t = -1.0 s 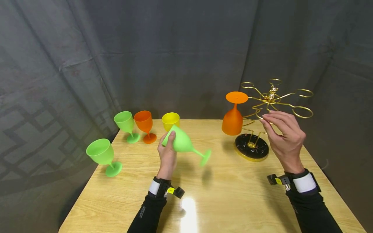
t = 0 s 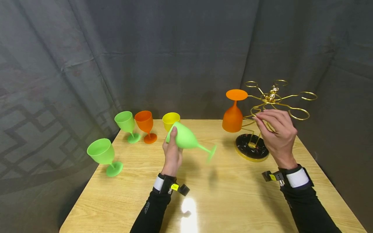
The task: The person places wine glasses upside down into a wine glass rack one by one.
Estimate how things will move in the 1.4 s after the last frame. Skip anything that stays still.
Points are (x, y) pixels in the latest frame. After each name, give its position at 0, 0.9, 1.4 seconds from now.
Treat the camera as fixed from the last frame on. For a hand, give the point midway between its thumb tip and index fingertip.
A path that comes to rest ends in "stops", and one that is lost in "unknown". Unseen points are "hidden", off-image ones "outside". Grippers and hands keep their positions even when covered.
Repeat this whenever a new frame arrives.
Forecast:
green plastic wine glass: (188, 138) (191, 134) (195, 131)
left hand: (178, 128) (178, 122) (181, 119)

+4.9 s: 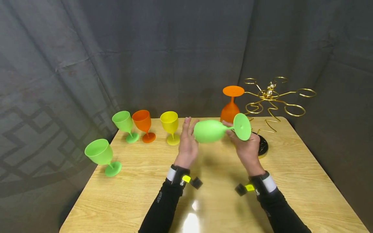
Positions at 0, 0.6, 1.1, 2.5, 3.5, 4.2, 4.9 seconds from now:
green plastic wine glass: (218, 130) (223, 131) (222, 132) (218, 126) (231, 122) (236, 119) (243, 119)
left hand: (191, 118) (203, 122) (217, 136) (221, 134) (232, 128) (237, 123) (245, 123)
right hand: (229, 128) (229, 127) (227, 127) (230, 130) (239, 126) (243, 122) (251, 121)

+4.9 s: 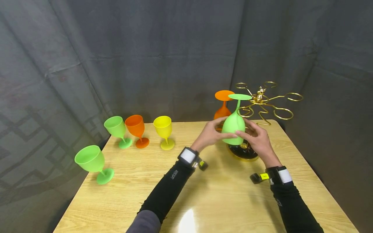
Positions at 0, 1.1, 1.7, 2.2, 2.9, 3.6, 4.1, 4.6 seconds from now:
green plastic wine glass: (235, 122) (241, 126) (241, 128) stops
left hand: (237, 126) (243, 130) (243, 134) (243, 135) (242, 135) (235, 138) (225, 137) (206, 135)
right hand: (243, 124) (249, 128) (248, 133) (248, 134) (249, 134) (265, 130) (279, 126) (292, 120)

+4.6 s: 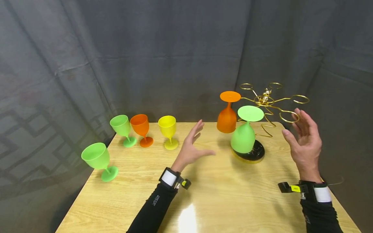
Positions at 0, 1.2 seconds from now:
left hand: (210, 136) (162, 132)

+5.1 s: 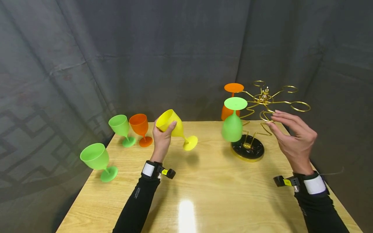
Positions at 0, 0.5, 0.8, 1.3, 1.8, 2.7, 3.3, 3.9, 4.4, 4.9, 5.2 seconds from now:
yellow plastic wine glass: hidden (177, 131) (178, 133) (184, 135) (188, 135) (199, 134) (202, 133) (206, 133) (208, 132) stops

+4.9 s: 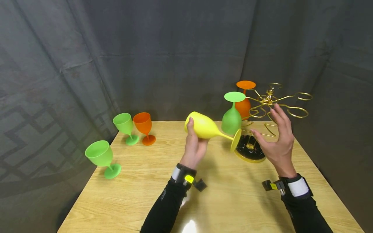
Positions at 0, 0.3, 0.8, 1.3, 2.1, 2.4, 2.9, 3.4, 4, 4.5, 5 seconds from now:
yellow plastic wine glass: (209, 128) (211, 128) (213, 129) (217, 131) (223, 132) (224, 133) (229, 132) (231, 135) (234, 136) stops
left hand: (197, 116) (198, 116) (201, 118) (205, 120) (210, 122) (211, 122) (212, 122) (204, 123) (214, 121) (230, 141) (232, 146)
right hand: (266, 121) (265, 127) (249, 137) (236, 139) (234, 137) (235, 136) (241, 133) (242, 134) (242, 133) (240, 134) (238, 132)

